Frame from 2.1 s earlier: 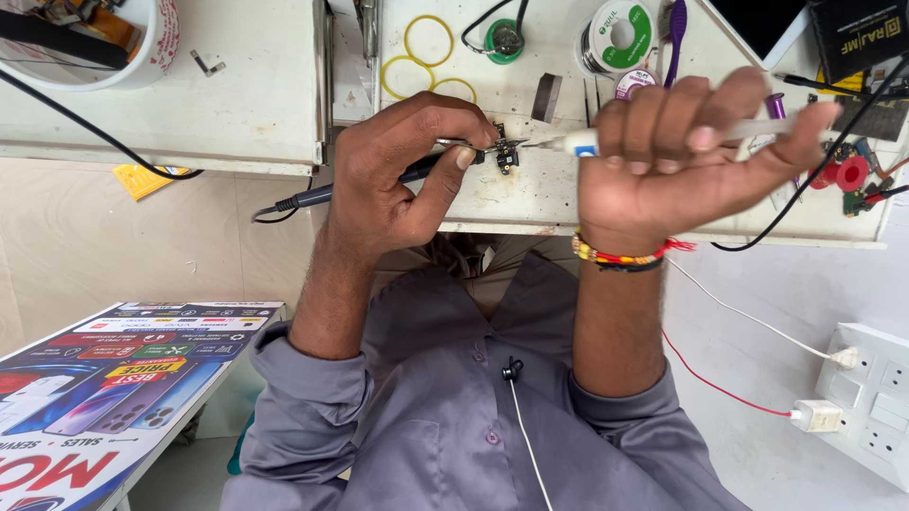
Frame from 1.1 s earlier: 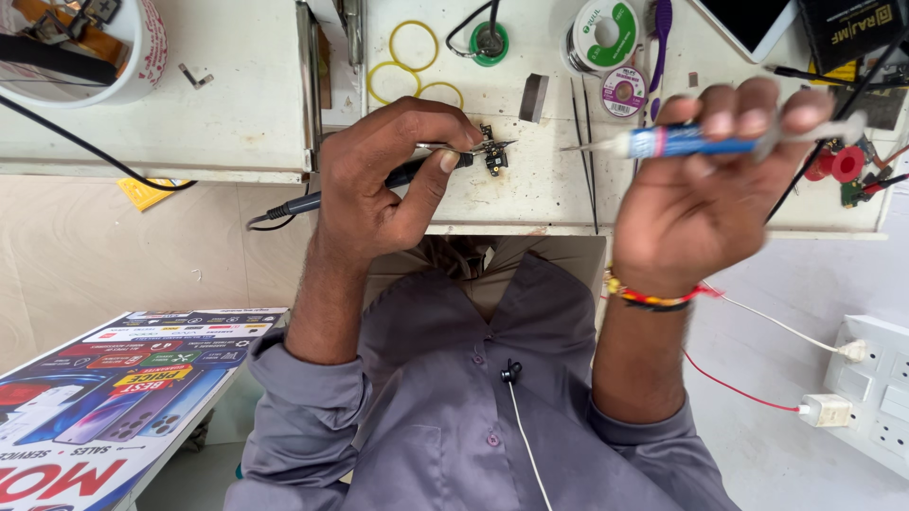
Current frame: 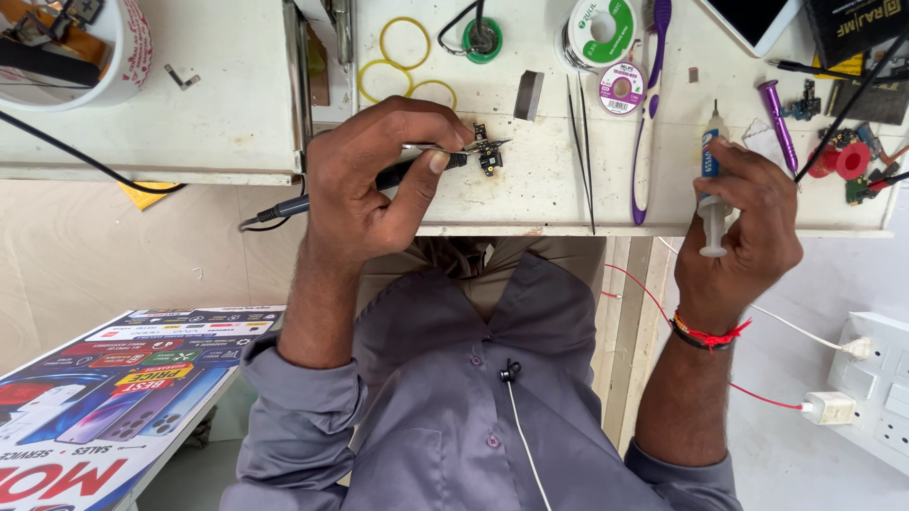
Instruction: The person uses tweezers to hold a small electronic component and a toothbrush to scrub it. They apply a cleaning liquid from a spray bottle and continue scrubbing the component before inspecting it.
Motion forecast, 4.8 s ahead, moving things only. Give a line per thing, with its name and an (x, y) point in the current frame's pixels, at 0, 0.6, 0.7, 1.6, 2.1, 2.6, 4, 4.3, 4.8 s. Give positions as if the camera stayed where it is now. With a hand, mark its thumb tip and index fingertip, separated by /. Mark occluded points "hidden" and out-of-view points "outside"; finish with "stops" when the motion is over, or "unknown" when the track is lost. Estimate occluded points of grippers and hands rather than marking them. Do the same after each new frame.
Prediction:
black tweezers: (582, 150) (582, 150) (582, 150) (582, 150) (582, 150) (582, 150) (591, 156) (652, 169) (696, 172)
right hand: (706, 198)/(703, 187) (722, 215)/(701, 184) (722, 216)/(708, 192) (579, 197)/(573, 188) (578, 194)/(578, 186) (580, 193)/(580, 185) (596, 177)/(612, 138) (642, 178)/(657, 175) (618, 147)/(629, 133)

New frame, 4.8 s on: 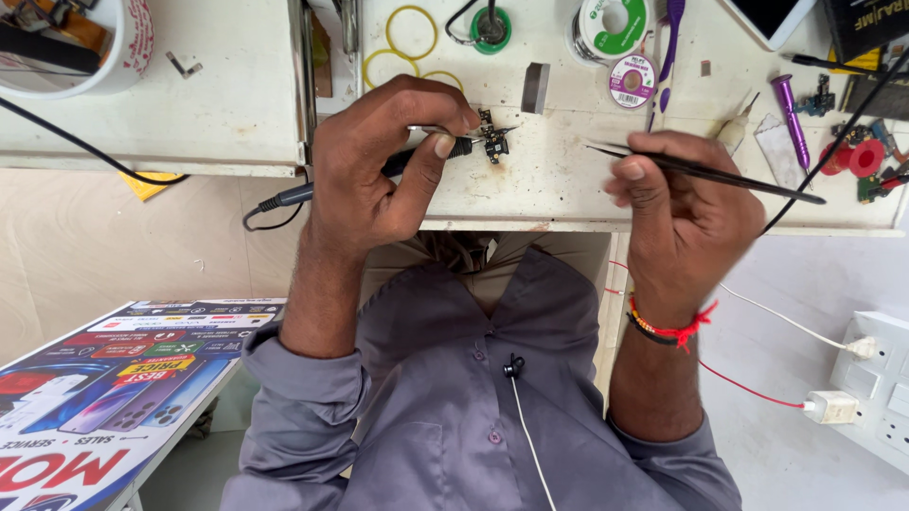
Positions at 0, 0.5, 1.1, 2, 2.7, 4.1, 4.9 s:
black tweezers: (706, 172) (618, 141) (592, 146) (592, 145) (592, 144) (600, 146) (626, 156)
silver tweezers: (433, 129) (432, 133) (432, 131) (434, 131) (434, 131) (432, 133) (434, 151)
right hand: (626, 146)/(637, 132) (557, 126)/(567, 108) (528, 142)/(540, 126) (527, 143)/(538, 127) (527, 141)/(538, 128) (540, 140)/(550, 128) (562, 141)/(574, 138)

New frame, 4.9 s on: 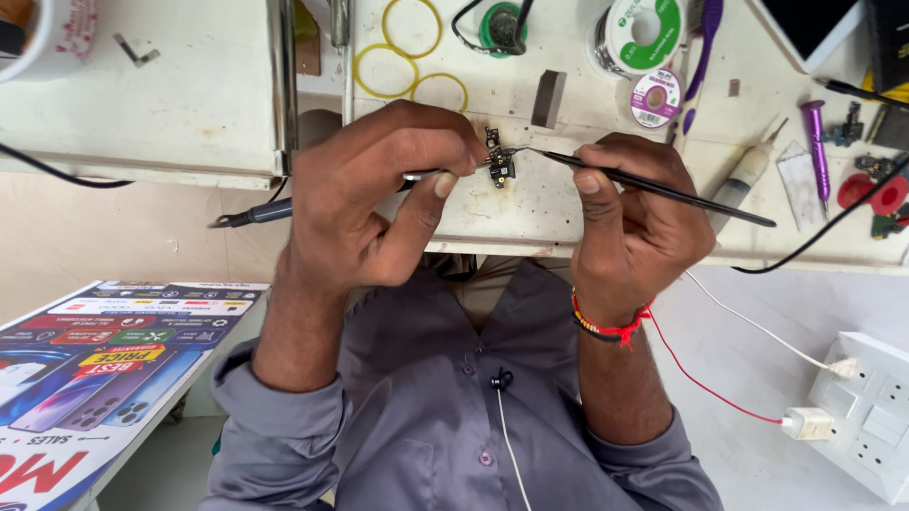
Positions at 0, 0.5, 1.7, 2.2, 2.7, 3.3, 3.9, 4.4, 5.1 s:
black tweezers: (653, 186) (634, 194) (631, 194) stops
silver tweezers: (430, 172) (434, 198) (430, 202) stops
left hand: (447, 162)/(459, 152) (451, 181)/(467, 169) stops
right hand: (579, 159)/(593, 156) (555, 171)/(572, 165) stops

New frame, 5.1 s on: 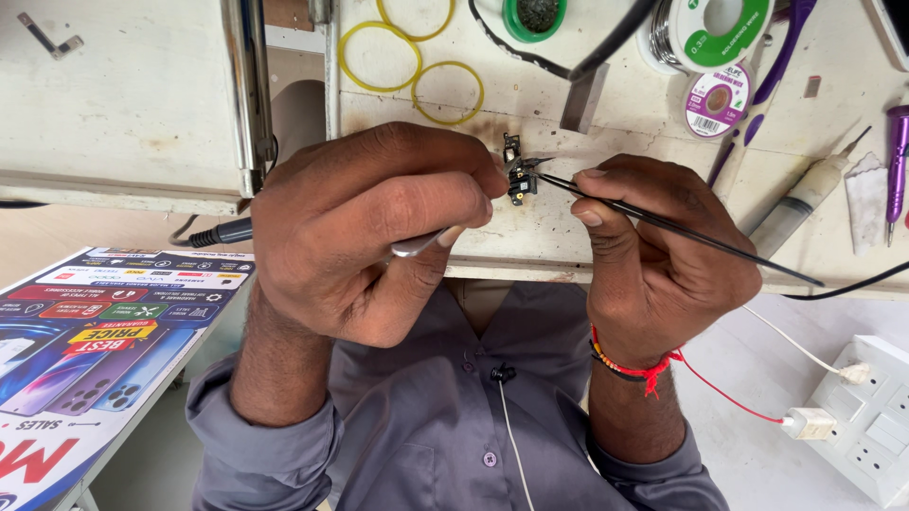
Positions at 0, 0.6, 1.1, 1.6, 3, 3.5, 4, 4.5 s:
black tweezers: (675, 227) (679, 228) (679, 229) (669, 232) (673, 226) (677, 226) (698, 223) (685, 229)
right hand: (580, 180)/(601, 174) (577, 182)/(603, 172) (574, 185)/(600, 175) (565, 187)/(596, 175) (575, 182)/(599, 176) (581, 181)/(601, 179) (615, 192)/(640, 176) (586, 192)/(613, 182)

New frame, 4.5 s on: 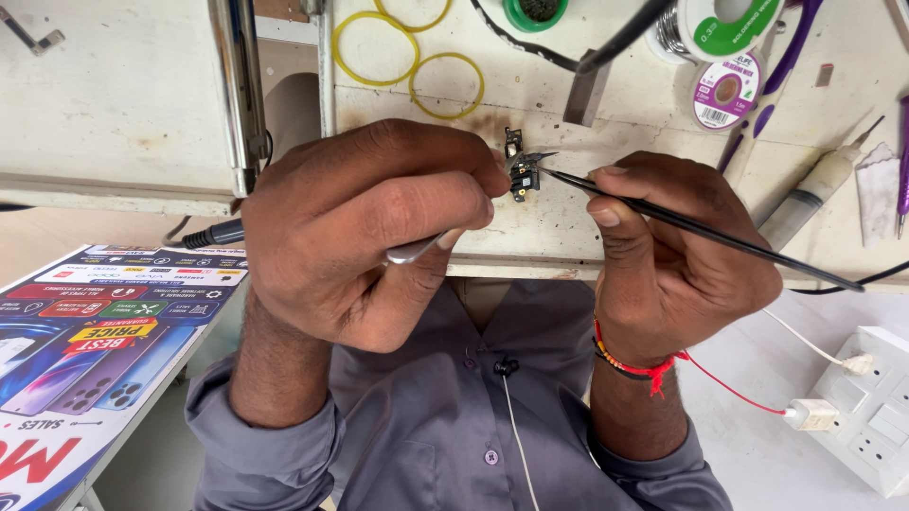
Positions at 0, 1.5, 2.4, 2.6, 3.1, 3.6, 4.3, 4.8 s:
black tweezers: (696, 227) (680, 225) (681, 225) (681, 225) (681, 226) (703, 227) (717, 232) (787, 252)
silver tweezers: (423, 244) (420, 242) (421, 242) (421, 242) (421, 241) (422, 240) (424, 239) (422, 223)
small black circuit board: (520, 166) (515, 165) (516, 165) (516, 165) (516, 165) (516, 165) (522, 186) (523, 211)
right hand: (590, 188)/(619, 177) (575, 178)/(605, 170) (576, 179)/(606, 170) (578, 179)/(605, 170) (574, 179)/(604, 170) (610, 188)/(631, 178) (621, 191)/(646, 177) (673, 201)/(692, 187)

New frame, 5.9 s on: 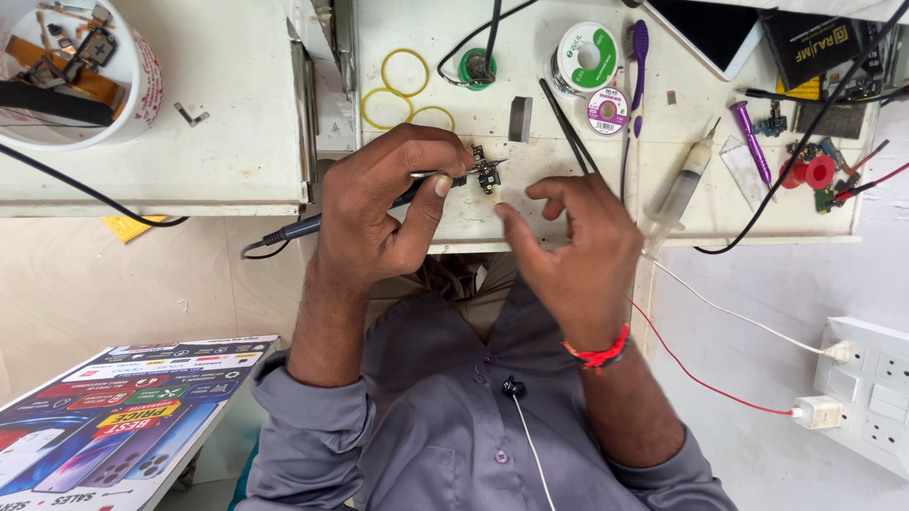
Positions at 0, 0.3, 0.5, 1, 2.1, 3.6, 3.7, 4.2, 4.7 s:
silver tweezers: (438, 173) (435, 174) (437, 175) (437, 175) (421, 159) (400, 121) (399, 123) (424, 183) (547, 376)
small black circuit board: (484, 170) (483, 168) (483, 168) (483, 169) (466, 154) (479, 154) (480, 155) (565, 223) (754, 431)
left hand: (447, 170)/(457, 164) (446, 172)/(457, 162) (446, 175)/(457, 162) (447, 172)/(458, 162) (435, 155)/(444, 147) (389, 116)/(378, 108) (389, 115)/(380, 111) (393, 176)/(386, 155) (505, 358)/(467, 332)
right hand: (509, 210)/(537, 195) (483, 201)/(513, 182) (481, 198)/(512, 185) (480, 195)/(510, 183) (504, 222)/(535, 201) (535, 225)/(559, 211) (539, 224)/(561, 213) (556, 235)/(567, 231) (539, 240)/(549, 239)

